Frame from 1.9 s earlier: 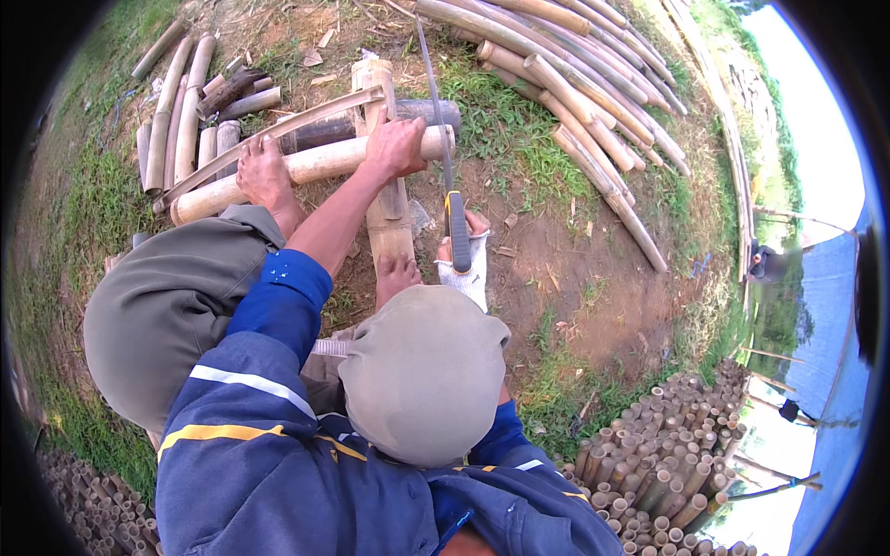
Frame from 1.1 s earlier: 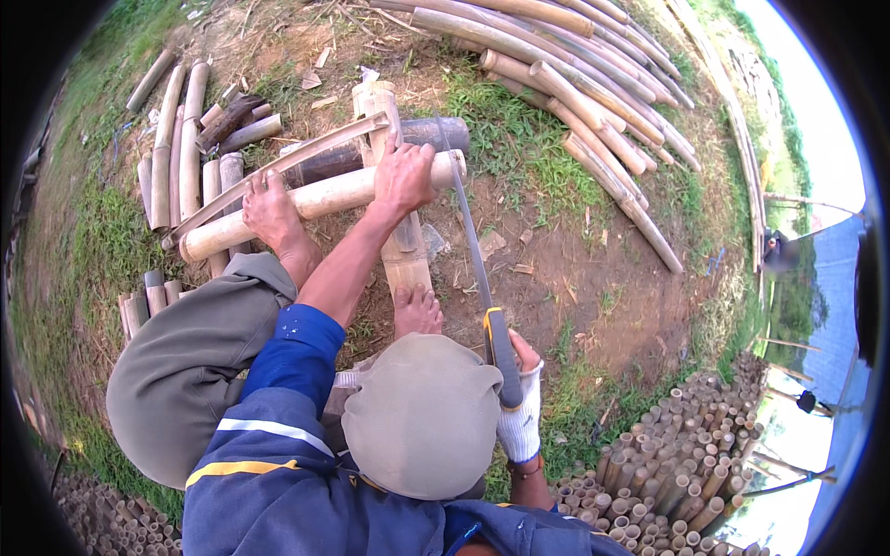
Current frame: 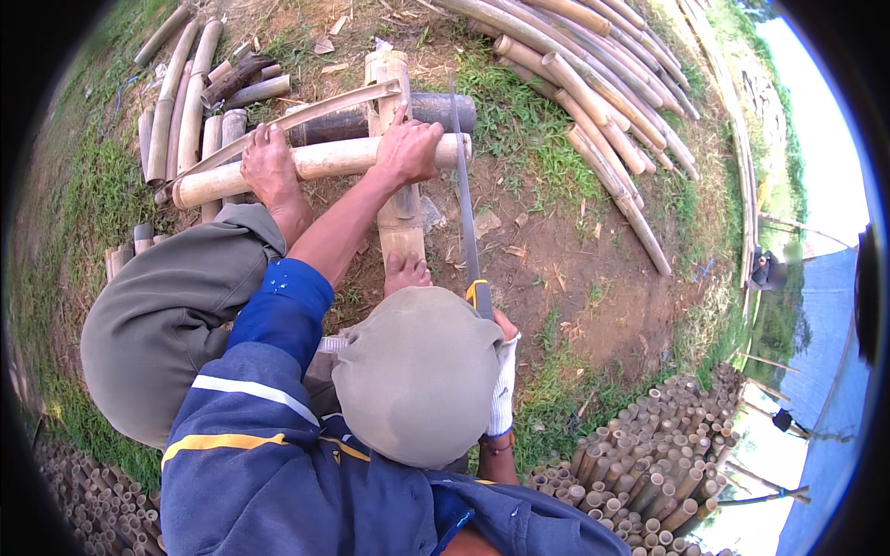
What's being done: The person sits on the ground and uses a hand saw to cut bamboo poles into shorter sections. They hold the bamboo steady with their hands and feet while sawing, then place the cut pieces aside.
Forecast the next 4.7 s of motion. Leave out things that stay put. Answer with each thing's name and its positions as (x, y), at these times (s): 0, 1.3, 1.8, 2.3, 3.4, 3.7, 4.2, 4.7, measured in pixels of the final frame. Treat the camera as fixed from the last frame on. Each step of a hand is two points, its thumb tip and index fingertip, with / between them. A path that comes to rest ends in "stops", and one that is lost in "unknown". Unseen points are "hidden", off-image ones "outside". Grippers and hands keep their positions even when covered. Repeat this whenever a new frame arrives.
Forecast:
hand saw with grey and yellow handle: (473, 257) (467, 159) (461, 177) (463, 135) (468, 279) (470, 144) (468, 158) (469, 235)
left hand: (435, 167)/(432, 143) (435, 157)/(436, 131) (434, 160)/(432, 127) (431, 149)/(430, 126) (425, 154)/(430, 135) (442, 151)/(434, 130) (433, 152)/(432, 133) (435, 159)/(429, 136)
right hand: (454, 330)/(478, 297) (459, 240)/(484, 204) (448, 249)/(471, 219) (459, 210)/(483, 167) (455, 350)/(477, 314) (458, 220)/(481, 180) (475, 239)/(494, 200) (468, 304)/(487, 269)

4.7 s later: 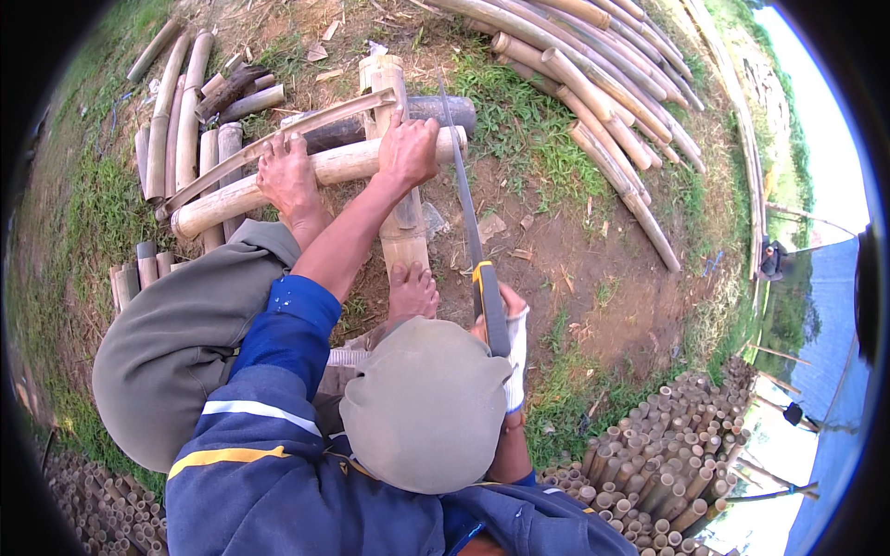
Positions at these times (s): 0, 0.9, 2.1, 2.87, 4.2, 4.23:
hand saw with grey and yellow handle: (474, 243) (465, 160) (463, 151) (479, 255) stops
right hand: (475, 314)/(494, 278) (469, 247)/(490, 206) (462, 229)/(484, 190) (468, 320)/(492, 280) (470, 319)/(492, 274) (470, 341)/(493, 296)

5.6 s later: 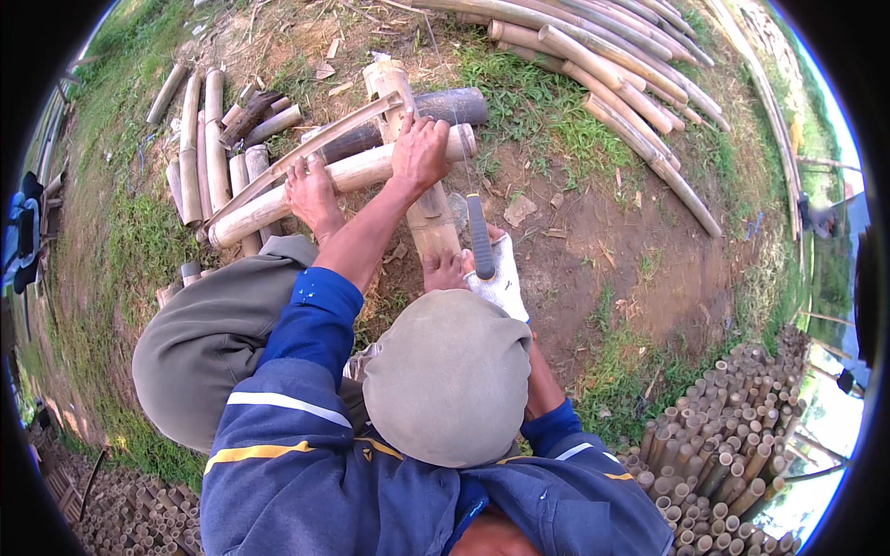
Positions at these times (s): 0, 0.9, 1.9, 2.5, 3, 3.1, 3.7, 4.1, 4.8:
hand saw with grey and yellow handle: (473, 192) (473, 162) (485, 235) (493, 260) (492, 277) (496, 279) (491, 270) (474, 190) (490, 279)
right hand: (466, 257)/(482, 225) (479, 243)/(499, 206) (482, 323)/(506, 279) (498, 344)/(520, 309) (494, 360)/(514, 322) (497, 355)/(518, 317) (490, 352)/(514, 314) (470, 270)/(495, 225) (492, 353)/(514, 315)

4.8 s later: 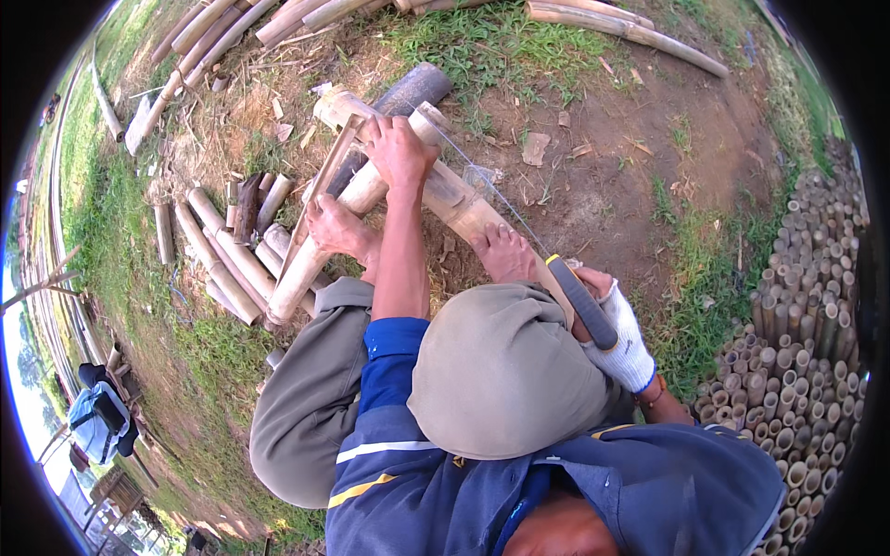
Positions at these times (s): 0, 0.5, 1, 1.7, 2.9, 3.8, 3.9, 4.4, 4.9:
hand saw with grey and yellow handle: (535, 239) (517, 210) (447, 130) (535, 209) (548, 240) (433, 111) (436, 119) (438, 115) (418, 111)
right hand: (571, 309)/(574, 263) (554, 281)/(557, 233) (494, 202)/(491, 152) (570, 276)/(569, 238) (580, 308)/(582, 262) (478, 180)/(470, 134) (491, 194)/(485, 146) (486, 178)/(477, 135) (472, 171)/(459, 123)

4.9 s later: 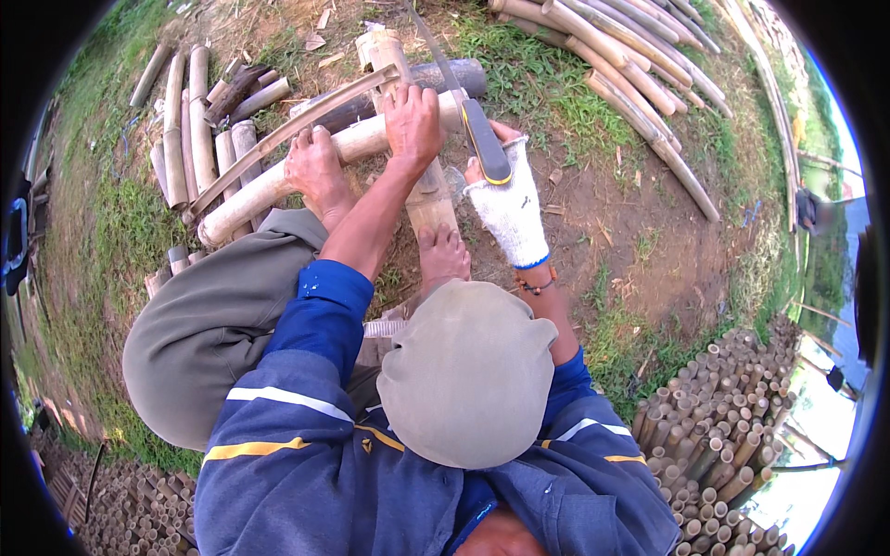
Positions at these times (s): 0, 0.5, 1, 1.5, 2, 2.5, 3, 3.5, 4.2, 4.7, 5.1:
hand saw with grey and yellow handle: (459, 92) (472, 138) (465, 120) (471, 154) (469, 105) (484, 212) (495, 270) (492, 229) (504, 247) (498, 259) (469, 116)
right hand: (469, 169)/(485, 124) (476, 210)/(495, 177) (478, 204)/(494, 157) (473, 232)/(492, 181) (475, 186)/(490, 143) (484, 292)/(506, 245) (494, 344)/(517, 302) (490, 314)/(514, 272) (496, 303)/(512, 272) (496, 339)/(517, 300) (467, 194)/(493, 150)

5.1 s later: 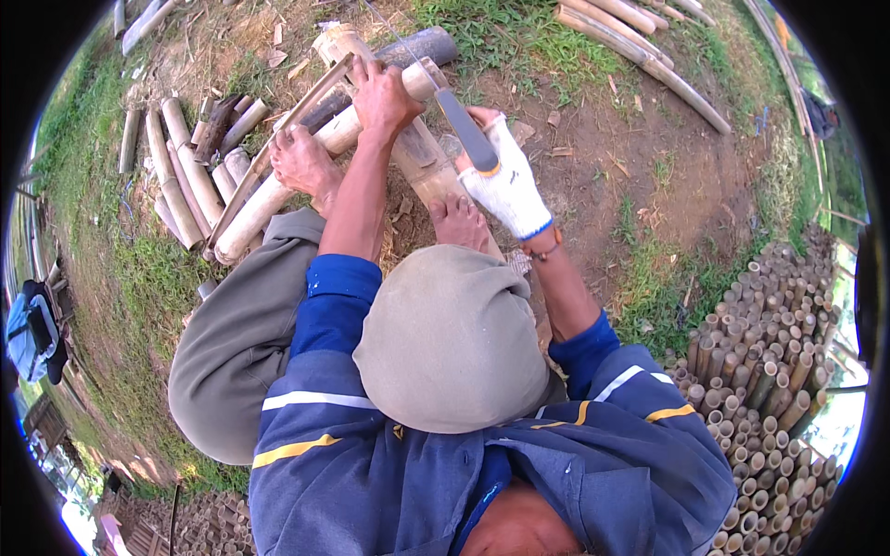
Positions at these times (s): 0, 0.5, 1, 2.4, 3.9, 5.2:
hand saw with grey and yellow handle: (437, 86) (418, 60) (447, 100) (517, 214) (477, 147) (538, 174)
right hand: (458, 161)/(470, 112) (438, 124)/(446, 80) (471, 175)/(481, 128) (543, 287)/(546, 239) (501, 228)/(509, 179) (522, 259)/(529, 216)

